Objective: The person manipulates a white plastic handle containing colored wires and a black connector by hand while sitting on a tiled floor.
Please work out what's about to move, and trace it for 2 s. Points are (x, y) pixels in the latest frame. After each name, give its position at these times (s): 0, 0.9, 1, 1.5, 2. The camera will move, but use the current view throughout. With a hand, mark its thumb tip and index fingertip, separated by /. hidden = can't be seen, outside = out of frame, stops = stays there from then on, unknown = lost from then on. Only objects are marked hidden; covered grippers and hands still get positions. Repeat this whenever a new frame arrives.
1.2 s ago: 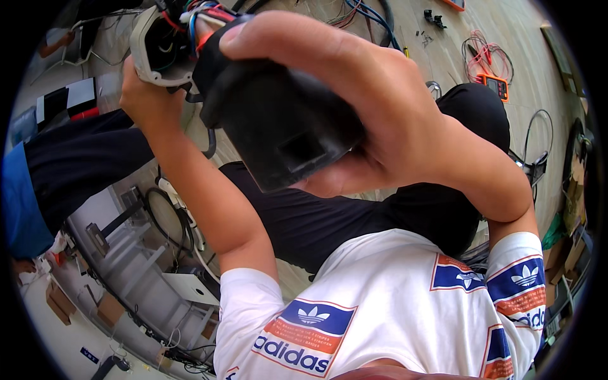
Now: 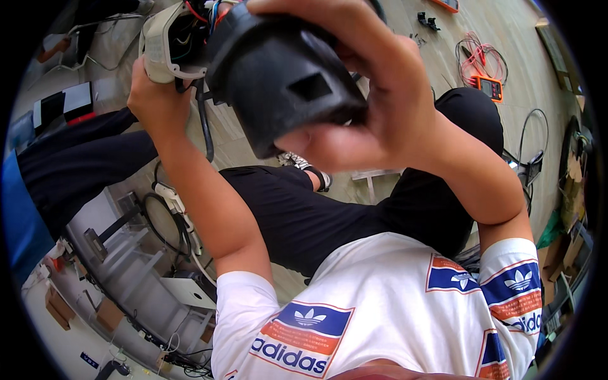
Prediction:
white plastic charging handle: (171, 43) (183, 62) (191, 62) (207, 71) (230, 58)
black connector with colored wires: (280, 81) (336, 54) (341, 51) (356, 75) (367, 54)
left hand: (191, 72)/(161, 58) (193, 84)/(152, 72) (198, 85)/(159, 70) (206, 88)/(169, 71) (235, 86)/(196, 62)
right hand: (291, 138)/outside (326, 99)/(326, 20) (326, 94)/(333, 30) (338, 111)/(349, 54) (352, 83)/(361, 45)

